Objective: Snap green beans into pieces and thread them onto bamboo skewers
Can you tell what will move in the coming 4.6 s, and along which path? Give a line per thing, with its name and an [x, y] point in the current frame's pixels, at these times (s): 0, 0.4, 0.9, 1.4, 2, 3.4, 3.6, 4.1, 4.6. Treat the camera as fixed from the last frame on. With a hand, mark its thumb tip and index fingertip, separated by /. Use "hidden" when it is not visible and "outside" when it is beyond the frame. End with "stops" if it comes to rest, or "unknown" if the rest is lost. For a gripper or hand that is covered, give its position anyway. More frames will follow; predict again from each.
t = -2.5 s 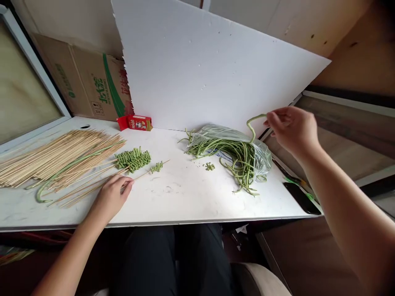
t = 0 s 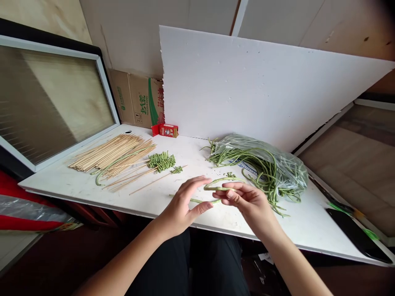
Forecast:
long green bean: [230, 179] [213, 173] [211, 174] [213, 175] [214, 176] [214, 174] stops
left hand: [211, 204]/[212, 182] [208, 201]/[213, 201] [203, 200]/[207, 201] [208, 202]/[207, 209] [207, 205]/[206, 212] [206, 204]/[206, 209] [206, 204]/[204, 212] [204, 206]/[201, 215] [204, 201]/[202, 209]
right hand: [228, 191]/[223, 186] [215, 200]/[213, 197] [213, 198]/[212, 197] [211, 198]/[210, 203] [209, 203]/[211, 207] [209, 204]/[208, 205] [208, 206]/[207, 209] [206, 208]/[208, 213] [206, 207]/[204, 207]

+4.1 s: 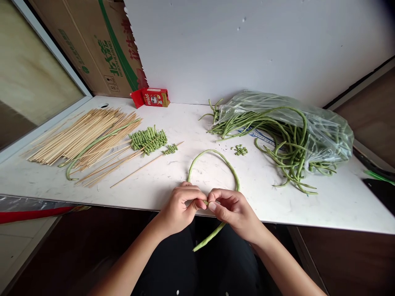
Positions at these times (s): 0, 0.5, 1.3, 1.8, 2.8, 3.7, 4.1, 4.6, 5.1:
long green bean: [218, 153] [218, 152] [216, 153] [217, 152] [218, 154] [219, 155] [222, 159] stops
small green bean tip: hidden hidden hidden hidden hidden [216, 215] [254, 158] hidden hidden
left hand: [206, 198]/[204, 211] [206, 194]/[204, 203] [204, 195]/[208, 199] [208, 197]/[205, 203] [201, 204]/[204, 214] [207, 198]/[203, 206] [202, 196]/[201, 193] [201, 195]/[203, 190] [203, 193]/[208, 180]
right hand: [209, 206]/[212, 209] [210, 202]/[207, 200] [211, 200]/[210, 200] [210, 203]/[210, 206] [207, 217]/[201, 215] [218, 214]/[216, 217] [254, 160]/[254, 159] [254, 151]/[243, 151] [223, 198]/[219, 178]

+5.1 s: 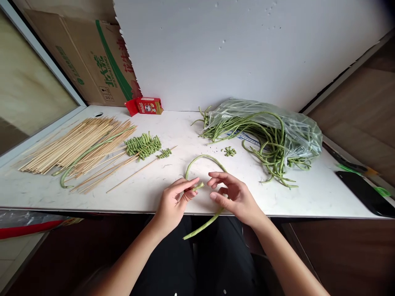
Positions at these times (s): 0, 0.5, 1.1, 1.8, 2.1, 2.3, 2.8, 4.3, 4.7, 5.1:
long green bean: [213, 160] [214, 163] [216, 163] [218, 164] [218, 166] [225, 170] [216, 178] [193, 170] [204, 171] [219, 175]
short green bean piece: hidden hidden hidden hidden [231, 196] [241, 175] [246, 169] [218, 159] stops
left hand: [195, 190]/[200, 178] [204, 202]/[202, 185] [204, 201]/[203, 202] [205, 202]/[202, 210] [196, 198]/[198, 204] [194, 195]/[195, 196] [163, 175]/[164, 172] [182, 191]/[186, 173] [194, 199]/[192, 201] [199, 203]/[194, 210]
right hand: [213, 193]/[209, 176] [208, 197]/[206, 194] [209, 202]/[207, 200] [208, 206]/[209, 210] [224, 200]/[224, 203] [237, 177]/[236, 175] [242, 170]/[240, 166] [186, 197]/[181, 190] [197, 196]/[195, 198] [203, 198]/[200, 204]

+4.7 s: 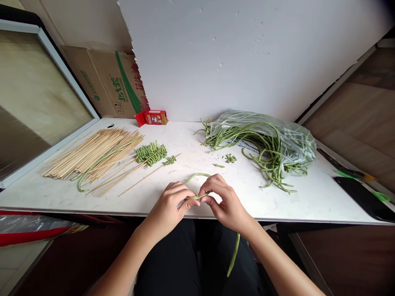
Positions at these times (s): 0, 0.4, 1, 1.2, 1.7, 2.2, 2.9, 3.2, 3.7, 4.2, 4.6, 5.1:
long green bean: [207, 175] [220, 179] [225, 181] [225, 184] [224, 184] [225, 185] [221, 184] [216, 185] [224, 190] [223, 193] stops
short green bean piece: hidden hidden hidden [237, 182] [221, 163] [220, 169] stops
short green bean piece: hidden hidden hidden hidden hidden hidden hidden hidden [211, 215] [233, 180] [221, 161] [221, 162]
left hand: [198, 200]/[196, 203] [202, 204]/[198, 211] [202, 206]/[198, 217] [195, 199]/[194, 206] [193, 197]/[193, 198] [187, 195]/[198, 182] [205, 210]/[204, 209] [206, 211]/[203, 217] [203, 211]/[205, 222] [193, 202]/[194, 203] [194, 202]/[199, 198] [189, 198]/[199, 191]
right hand: [200, 197]/[199, 198] [206, 200]/[204, 205] [214, 204]/[213, 211] [232, 185]/[229, 186] [219, 160]/[218, 161] [229, 158]/[222, 163] [210, 209]/[212, 204] [210, 212]/[209, 209] [208, 212]/[210, 219] [232, 184]/[231, 182] [218, 160]/[217, 161] [220, 159]/[220, 166]

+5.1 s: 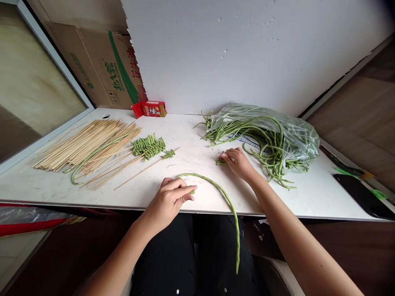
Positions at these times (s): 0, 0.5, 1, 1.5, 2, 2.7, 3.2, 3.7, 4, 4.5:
long green bean: [222, 192] [225, 197] [228, 200] [224, 202] [224, 203] [226, 203] [225, 203] [222, 199] stops
short green bean piece: hidden hidden hidden hidden hidden hidden [236, 170] [221, 166] stops
left hand: [188, 193]/[199, 186] [193, 198]/[199, 195] [200, 200]/[200, 200] [203, 204]/[205, 194] [202, 202]/[201, 206] [201, 201]/[199, 213] [193, 195]/[193, 197] [191, 196]/[191, 195] [192, 197]/[192, 196] [189, 196]/[194, 195]
right hand: [221, 154]/[220, 160] [205, 206]/[202, 188] [207, 202]/[202, 197] [205, 206]/[199, 200] [208, 202]/[203, 202] [206, 206]/[205, 212] [233, 170]/[232, 167] [218, 165]/[217, 161] [221, 159]/[217, 154] [225, 153]/[220, 155]

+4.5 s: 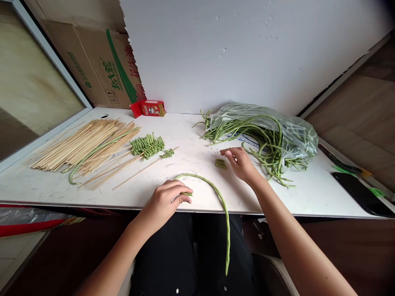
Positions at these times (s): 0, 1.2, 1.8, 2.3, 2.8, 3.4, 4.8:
long green bean: [221, 198] [230, 209] [231, 209] [226, 206] stops
short green bean piece: hidden hidden [205, 204] [225, 177] [225, 171] [221, 167] [220, 167]
left hand: [188, 195]/[194, 194] [196, 197]/[198, 195] [195, 200]/[198, 209] [188, 194]/[191, 201] [191, 195]/[194, 194] [189, 193]/[196, 189] [194, 194]/[192, 195]
right hand: [225, 152]/[220, 155] [202, 193]/[199, 195] [203, 203]/[203, 207] [222, 181]/[221, 179] [228, 171]/[223, 169] [221, 166]/[219, 164] [199, 194]/[195, 194]

